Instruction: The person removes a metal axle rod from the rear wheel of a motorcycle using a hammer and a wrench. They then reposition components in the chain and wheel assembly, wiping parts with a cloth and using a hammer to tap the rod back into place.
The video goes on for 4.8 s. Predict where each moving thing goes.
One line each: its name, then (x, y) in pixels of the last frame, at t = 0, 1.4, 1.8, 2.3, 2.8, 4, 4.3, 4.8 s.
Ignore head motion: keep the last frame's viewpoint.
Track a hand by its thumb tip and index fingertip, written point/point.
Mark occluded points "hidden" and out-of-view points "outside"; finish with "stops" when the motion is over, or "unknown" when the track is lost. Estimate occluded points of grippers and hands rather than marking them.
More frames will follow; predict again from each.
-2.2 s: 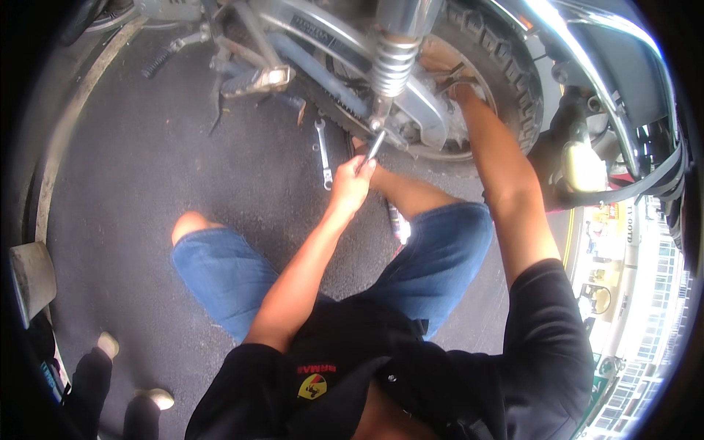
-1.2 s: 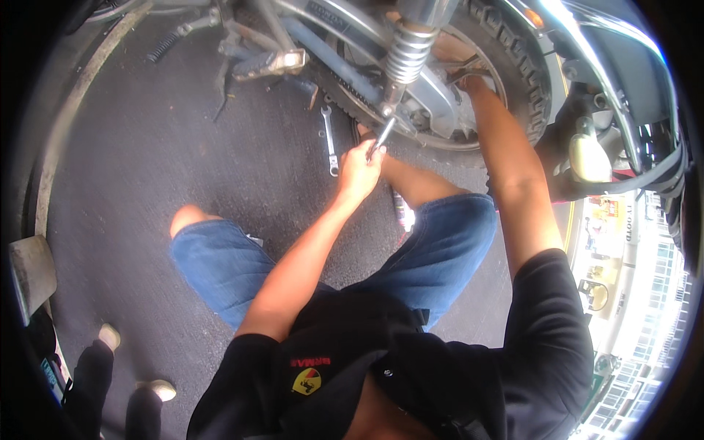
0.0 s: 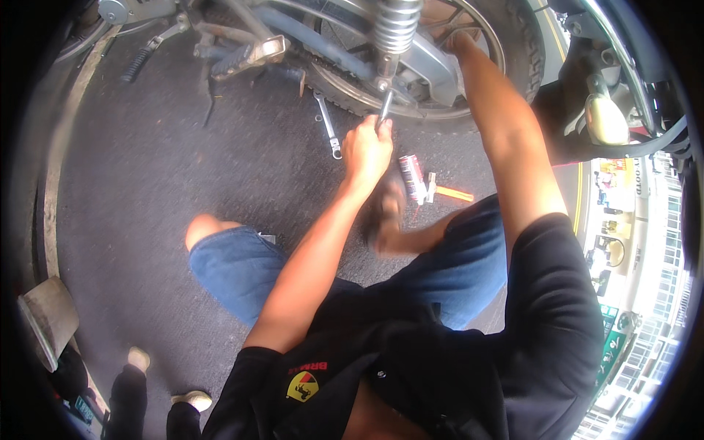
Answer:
orange-handled hammer: (444, 191) (436, 191) (438, 207) (312, 190) (301, 209) stops
right hand: (435, 27)/(432, 28) (432, 201)/(439, 190) (439, 215)/(442, 209) (313, 193)/(320, 184) (450, 106)/(449, 111) (427, 24)/(427, 24) (437, 28)/(438, 28) (440, 28)/(441, 28)

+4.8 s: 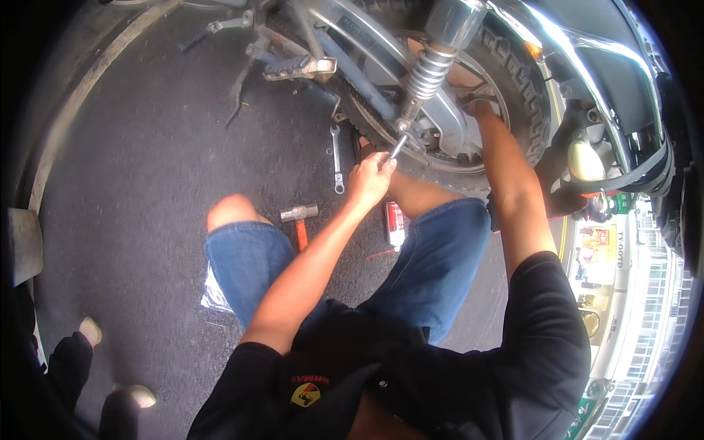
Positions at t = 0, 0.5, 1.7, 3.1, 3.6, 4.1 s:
orange-handled hammer: (300, 225) (300, 225) (323, 224) (357, 233) (362, 215) (366, 200)
left hand: (395, 162)/(389, 155) (392, 161)/(393, 174) (331, 234)/(323, 221) (365, 231)/(358, 227) (363, 217)/(362, 210) (368, 214)/(363, 204)

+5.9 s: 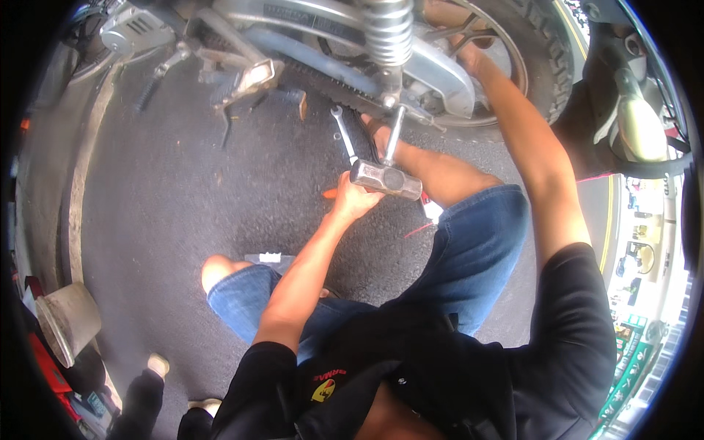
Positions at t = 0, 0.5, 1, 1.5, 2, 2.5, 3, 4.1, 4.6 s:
orange-handled hammer: (380, 181) (373, 220) (349, 191) (355, 202) (365, 199) (349, 192) (372, 192) (374, 206) (376, 173)
left hand: (384, 192)/(379, 179) (385, 203)/(380, 195) (364, 202)/(357, 191) (366, 207)/(359, 193) (377, 208)/(371, 195) (366, 197)/(358, 187) (379, 194)/(374, 183) (386, 196)/(381, 190) (381, 193)/(377, 185)

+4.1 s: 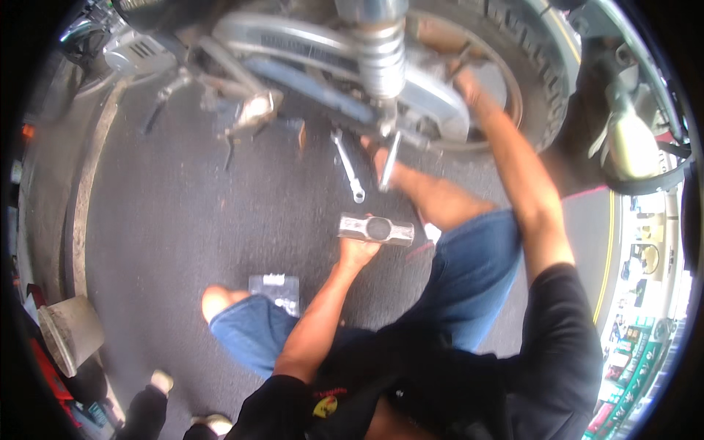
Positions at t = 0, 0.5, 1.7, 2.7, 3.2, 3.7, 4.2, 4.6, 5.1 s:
orange-handled hammer: (374, 230) (376, 197) (290, 211) (323, 213) (323, 213) (323, 213) (318, 209) (344, 216) (416, 210)
motorcycle rear wheel: (424, 77) (418, 79) (412, 75) (408, 79) (409, 82) (411, 89) stops
left hand: (386, 220)/(381, 214) (381, 217)/(377, 209) (312, 205)/(284, 199) (322, 207)/(300, 192) (323, 206)/(302, 192) (302, 181)/(287, 183) (240, 176)/(227, 164) (321, 151)/(310, 134) (433, 118)/(402, 98)
right hand: (443, 59)/(433, 62) (441, 60)/(432, 62) (440, 58)/(442, 60) (429, 70)/(434, 68) (430, 71)/(434, 71) (481, 106)/(469, 101) (325, 236)/(335, 219) (358, 233)/(358, 227) (439, 214)/(430, 203)

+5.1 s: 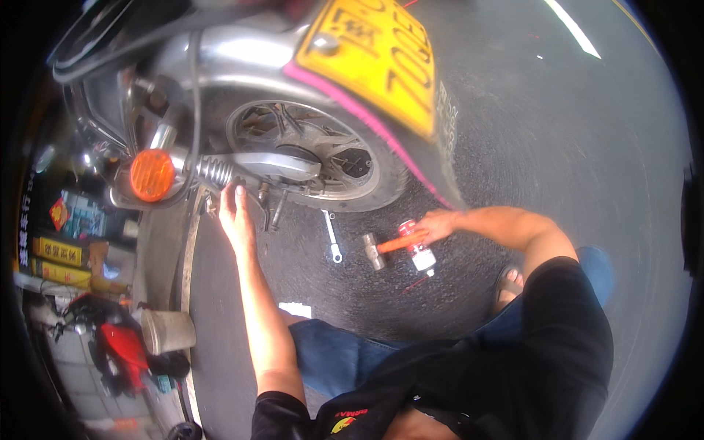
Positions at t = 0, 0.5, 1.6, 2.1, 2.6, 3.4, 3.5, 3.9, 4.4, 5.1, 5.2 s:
orange-handled hammer: (396, 243) (456, 178) (460, 160) (442, 147) (376, 134) (366, 131) (366, 132) (362, 149) (372, 119) (368, 128) (360, 148)
motorcycle rear wheel: (308, 152) hidden (322, 147) (316, 149) (310, 153) (313, 145) (317, 140) (310, 151) (311, 149) (307, 155) (304, 158)
left hand: (242, 186)/(236, 180) (268, 158)/(247, 154) (301, 118)/(290, 109) (287, 152)/(267, 154) (300, 118)/(287, 117) (306, 101)/(301, 99) (311, 95)/(305, 94) (301, 106)/(300, 104) (302, 106)/(301, 102) (295, 116)/(296, 108) (294, 117)/(292, 110)
right hand: (426, 244)/(419, 233) (473, 168)/(469, 160) (480, 154)/(481, 152) (449, 155)/(454, 154) (358, 115)/(351, 121) (347, 116)/(334, 119) (346, 117)/(333, 121) (345, 129)/(342, 132) (356, 100)/(349, 105) (349, 111)/(342, 116) (345, 124)/(340, 129)

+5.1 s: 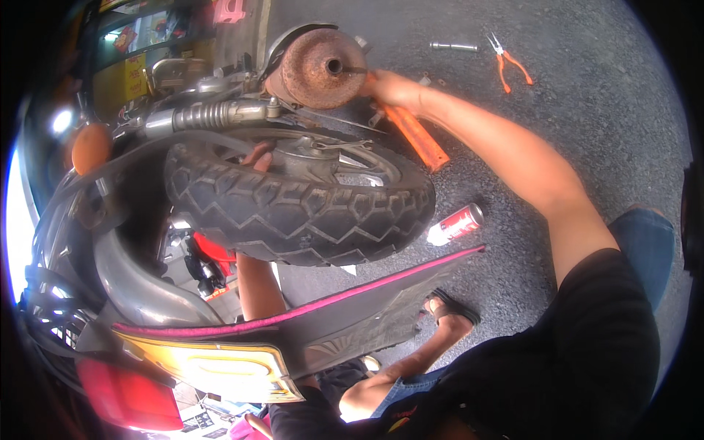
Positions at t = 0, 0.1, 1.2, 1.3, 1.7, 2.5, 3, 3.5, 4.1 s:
orange-handled hammer: (396, 108) (379, 150) (442, 228) (440, 223) stops
motorcycle rear wheel: (301, 194) (299, 195) (316, 164) (313, 170) (298, 184) (314, 175) (315, 154) (332, 130) (348, 109)
left hand: (268, 169)/(267, 150) (269, 166)/(266, 147) (283, 154)/(280, 118) (278, 161)/(273, 120) (279, 164)/(276, 122) (272, 175)/(269, 131) (287, 161)/(291, 128) (296, 152)/(292, 117) (262, 229)/(254, 213)
right hand: (357, 98)/(354, 92) (352, 123)/(352, 118) (414, 251)/(418, 235) (376, 262)/(379, 246) (291, 195)/(295, 169) (314, 168)/(329, 140) (325, 163)/(349, 133) (342, 89)/(359, 85) (335, 87)/(348, 88)

